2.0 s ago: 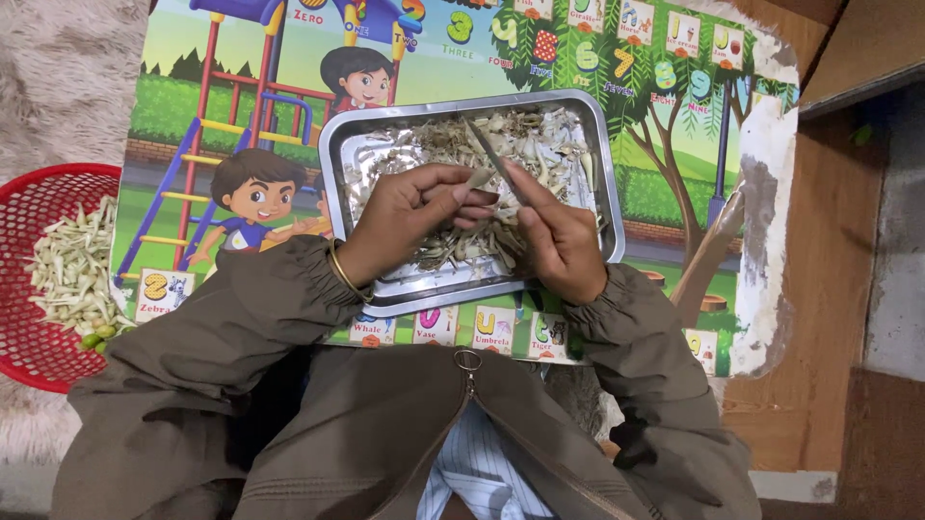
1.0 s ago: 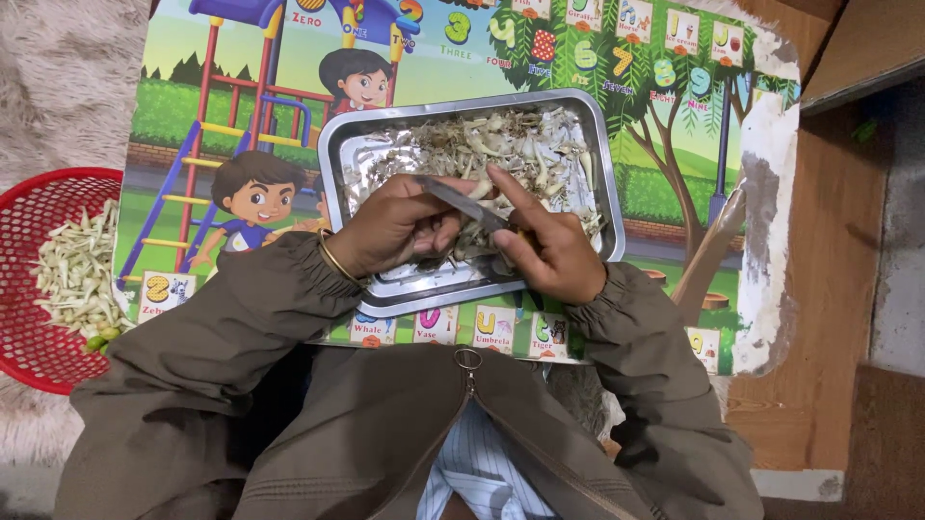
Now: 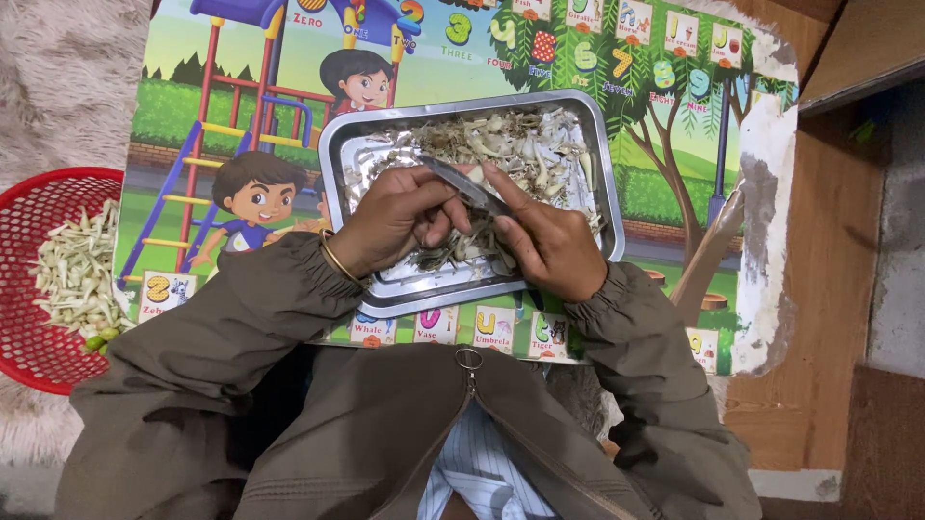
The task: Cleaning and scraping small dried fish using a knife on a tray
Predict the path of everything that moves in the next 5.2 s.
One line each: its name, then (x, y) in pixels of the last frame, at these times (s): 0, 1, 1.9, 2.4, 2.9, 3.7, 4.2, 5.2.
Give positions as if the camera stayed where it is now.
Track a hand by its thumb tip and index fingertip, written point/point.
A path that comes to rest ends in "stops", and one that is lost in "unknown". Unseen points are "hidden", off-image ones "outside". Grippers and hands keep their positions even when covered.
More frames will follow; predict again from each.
small kitchen knife: (480, 195) (494, 177) (483, 194) (483, 210) (475, 198) (539, 161) (485, 209) (480, 216)
small pale fish piece: (473, 176) (477, 187) (476, 201) (477, 210) (481, 211) (482, 205) (480, 212) (457, 182)
left hand: (455, 185)/(477, 167) (455, 192)/(483, 182) (465, 204)/(488, 198) (465, 204)/(489, 200) (471, 208)/(487, 205) (470, 211)/(490, 197) (468, 210)/(476, 202) (459, 196)/(470, 185)
right hand: (504, 220)/(486, 170) (522, 215)/(504, 169) (514, 224)/(492, 188) (509, 238)/(492, 185) (507, 225)/(488, 189) (553, 197)/(525, 188) (510, 234)/(488, 193) (506, 236)/(480, 201)

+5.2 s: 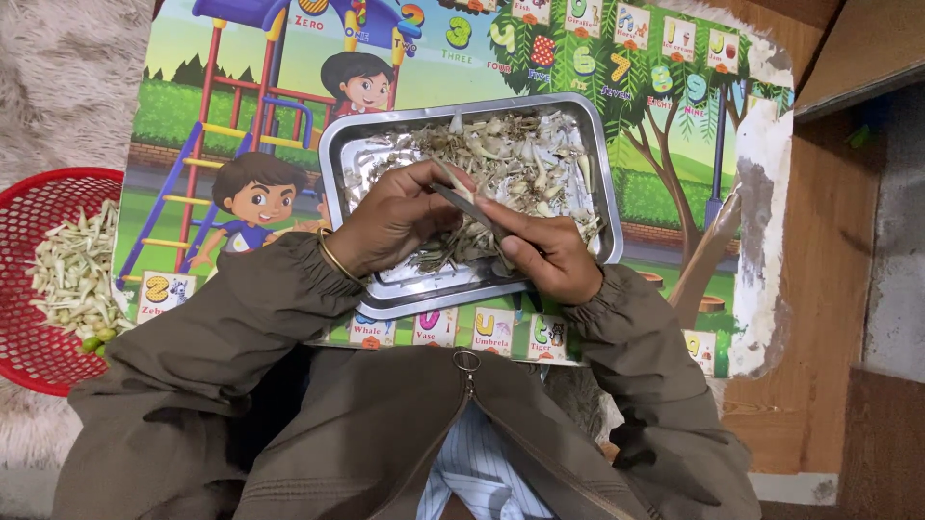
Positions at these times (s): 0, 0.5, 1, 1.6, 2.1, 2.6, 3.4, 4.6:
small kitchen knife: (481, 217) (519, 203) (545, 171) (483, 201) (494, 206) (501, 208) (527, 182) (470, 174)
small pale fish piece: (458, 183) (487, 188) (485, 192) (484, 204) (484, 196) (482, 188) (486, 186) (472, 203)
left hand: (460, 197)/(471, 186) (470, 209)/(484, 198) (468, 205)/(486, 196) (474, 221)/(486, 204) (475, 216)/(483, 191) (467, 206)/(476, 184) (463, 196)/(480, 184) (470, 212)/(471, 206)
right hand: (506, 237)/(481, 202) (531, 211)/(517, 163) (547, 209)/(537, 160) (512, 228)/(498, 185) (512, 223)/(493, 177) (511, 229)/(505, 177) (542, 212)/(535, 161) (503, 211)/(493, 179)

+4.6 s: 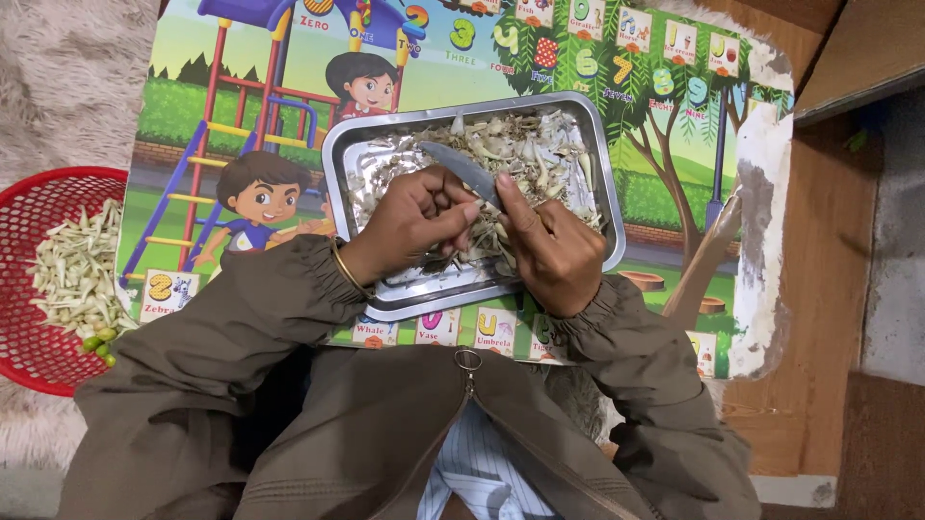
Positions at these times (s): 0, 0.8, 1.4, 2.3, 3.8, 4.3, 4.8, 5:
small kitchen knife: (474, 176) (557, 136) (551, 161) (523, 143) (506, 197) (500, 173) (513, 168) (514, 189)
small pale fish piece: hidden hidden hidden (441, 175) (497, 172) (496, 187) (499, 193) (501, 183)
left hand: (473, 214)/(474, 208) (36, 280)/outside (382, 207)/(382, 199) (429, 185)/(436, 163) (480, 183)/(491, 171) (485, 188)/(508, 178) (489, 198)/(513, 185) (482, 195)/(510, 177)
right hand: (506, 213)/(497, 180) (567, 174)/(554, 150) (560, 178)/(562, 153) (547, 187)/(538, 158) (526, 213)/(530, 149) (527, 212)/(520, 164) (537, 208)/(524, 164) (528, 217)/(525, 158)

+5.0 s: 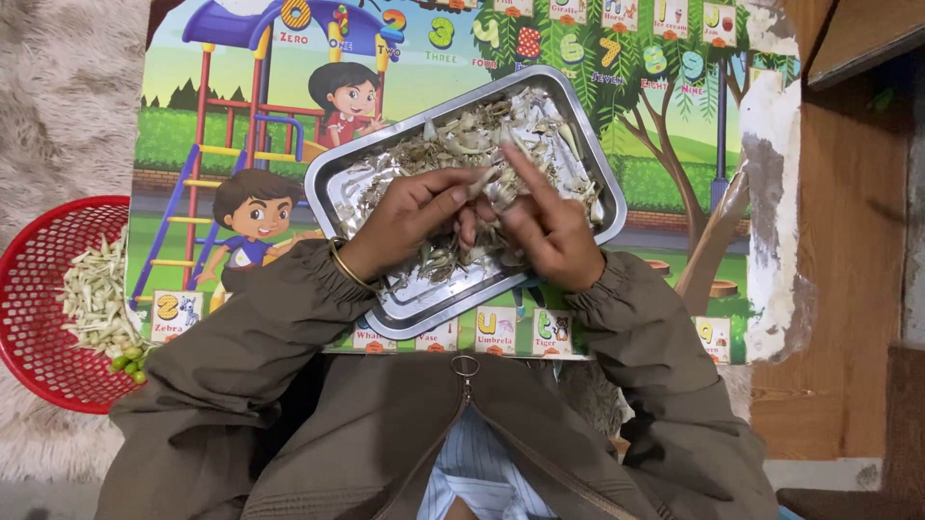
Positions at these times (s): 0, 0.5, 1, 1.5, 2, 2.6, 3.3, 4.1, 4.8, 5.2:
small kitchen knife: (494, 188) (503, 177) (523, 177) (466, 202) (503, 189) (488, 163) (473, 178) (473, 187) (481, 189) (475, 182)
left hand: (463, 196)/(491, 175) (456, 187)/(489, 171) (455, 185)/(490, 172) (448, 185)/(485, 164) (446, 178)/(487, 167) (460, 188)/(485, 164) (456, 179)/(483, 166) (463, 195)/(482, 173) (460, 187)/(488, 180) (458, 181)/(492, 176)
right hand: (510, 215)/(503, 155) (520, 203)/(511, 152) (527, 202)/(520, 144) (498, 227)/(497, 158) (515, 213)/(492, 164) (519, 208)/(502, 164) (508, 213)/(505, 152) (506, 216)/(500, 149) (512, 213)/(507, 148) (512, 215)/(508, 154)

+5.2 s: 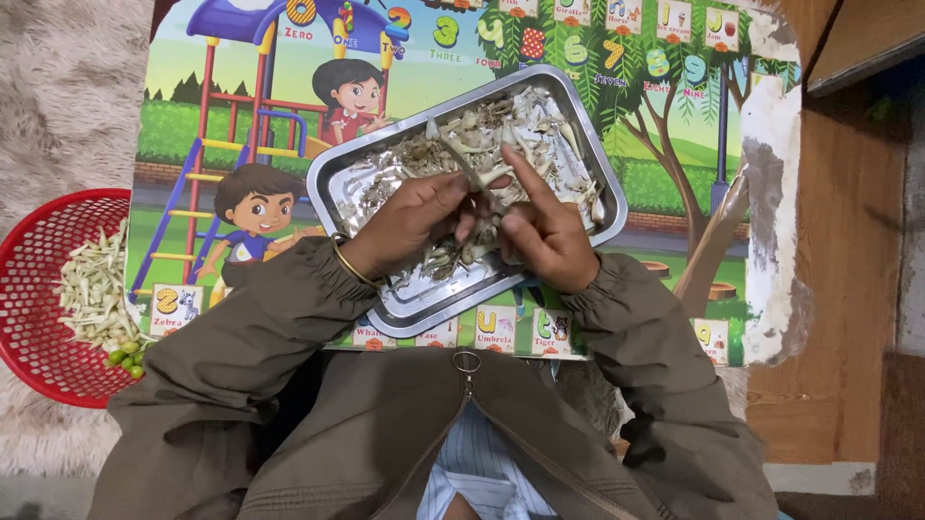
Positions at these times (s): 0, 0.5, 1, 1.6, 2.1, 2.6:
small kitchen knife: (478, 181) (524, 165) (515, 177) (523, 152) (515, 157) (524, 161)
left hand: (462, 179)/(496, 175) (457, 175)/(497, 176) (471, 193)/(489, 165) (479, 200)/(482, 170) (486, 215)/(487, 182) (481, 208)/(490, 182)
right hand: (515, 214)/(512, 153) (540, 201)/(523, 152) (522, 210)/(520, 151) (536, 199)/(529, 143) (533, 204)/(505, 158) (545, 202)/(517, 160)

